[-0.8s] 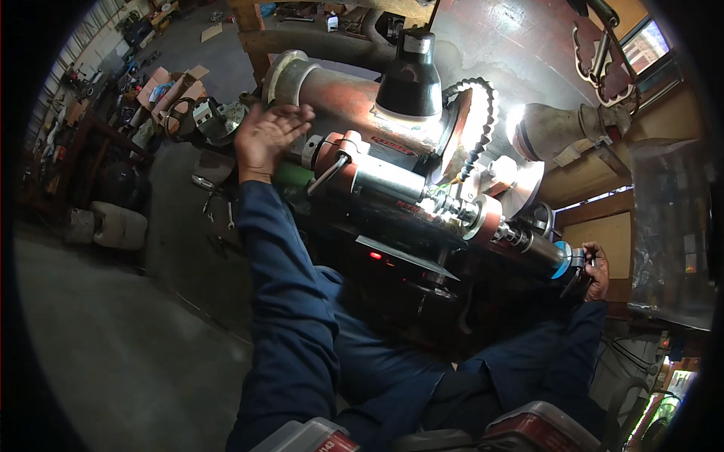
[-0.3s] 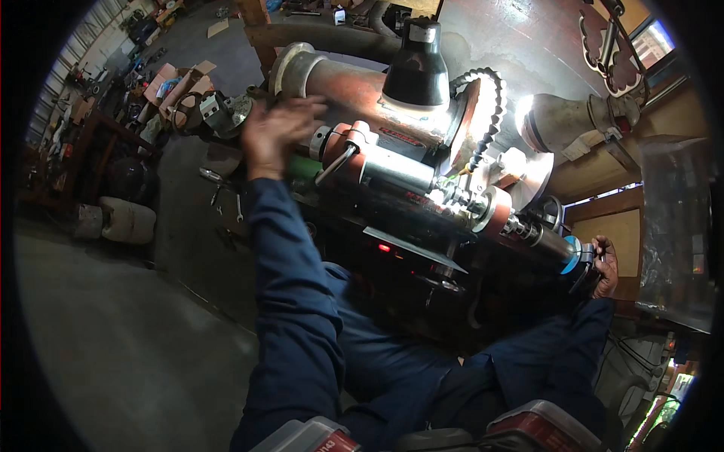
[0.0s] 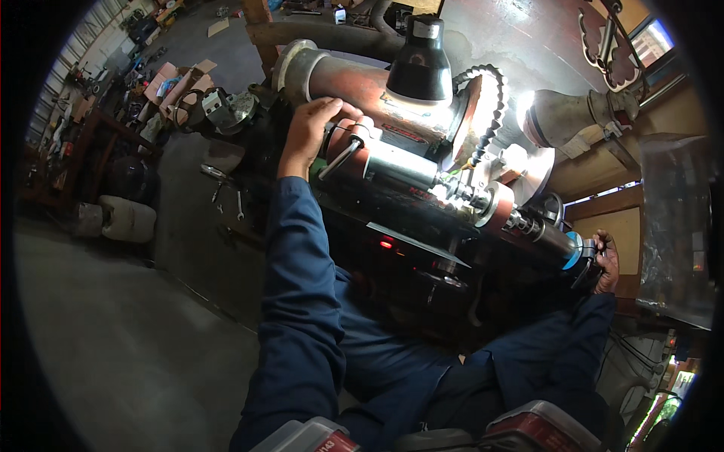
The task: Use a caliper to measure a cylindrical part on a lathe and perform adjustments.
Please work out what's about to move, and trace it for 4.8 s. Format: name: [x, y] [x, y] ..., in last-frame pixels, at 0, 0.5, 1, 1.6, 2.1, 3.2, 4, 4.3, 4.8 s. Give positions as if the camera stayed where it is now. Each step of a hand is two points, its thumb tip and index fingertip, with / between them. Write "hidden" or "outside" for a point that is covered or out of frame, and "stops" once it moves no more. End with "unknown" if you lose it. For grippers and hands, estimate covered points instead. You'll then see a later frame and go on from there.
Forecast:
left hand: [343, 102]/[353, 110] [367, 124]/[359, 97] [367, 124]/[360, 120] [369, 123]/[358, 96] [375, 120]/[361, 101] [386, 116]/[372, 117] [385, 112]/[372, 116] [374, 101]/[362, 103] [294, 175]/[305, 177]
right hand: [601, 260]/[599, 232] [605, 231]/[596, 217] [588, 289]/[591, 284] [440, 301]/[430, 301] [435, 302]/[426, 300] [614, 274]/[597, 270] [609, 237]/[590, 235] [603, 232]/[586, 234] [409, 292]/[394, 285]

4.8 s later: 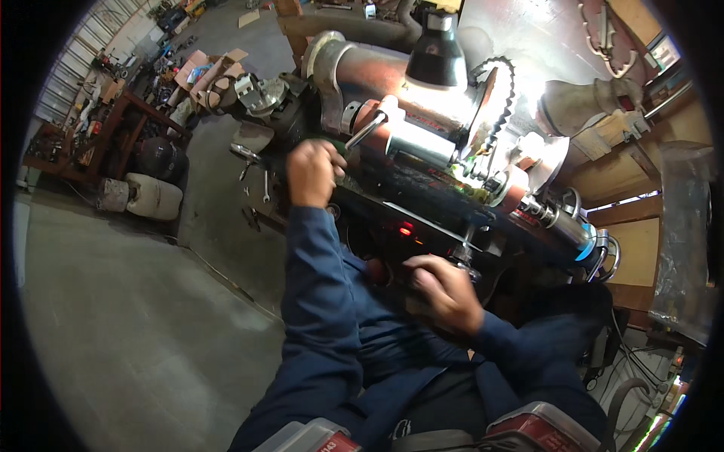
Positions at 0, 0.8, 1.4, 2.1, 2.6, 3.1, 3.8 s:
left hand: [323, 151]/[334, 153] [368, 173]/[369, 182] [369, 182]/[374, 177] [379, 136]/[384, 140] [398, 117]/[400, 120] [390, 120]/[392, 120] [355, 138]/[355, 136]
right hand: [426, 272]/[412, 265] [375, 185]/[367, 187] [347, 218]/[348, 221] [595, 314]/[609, 314] stops

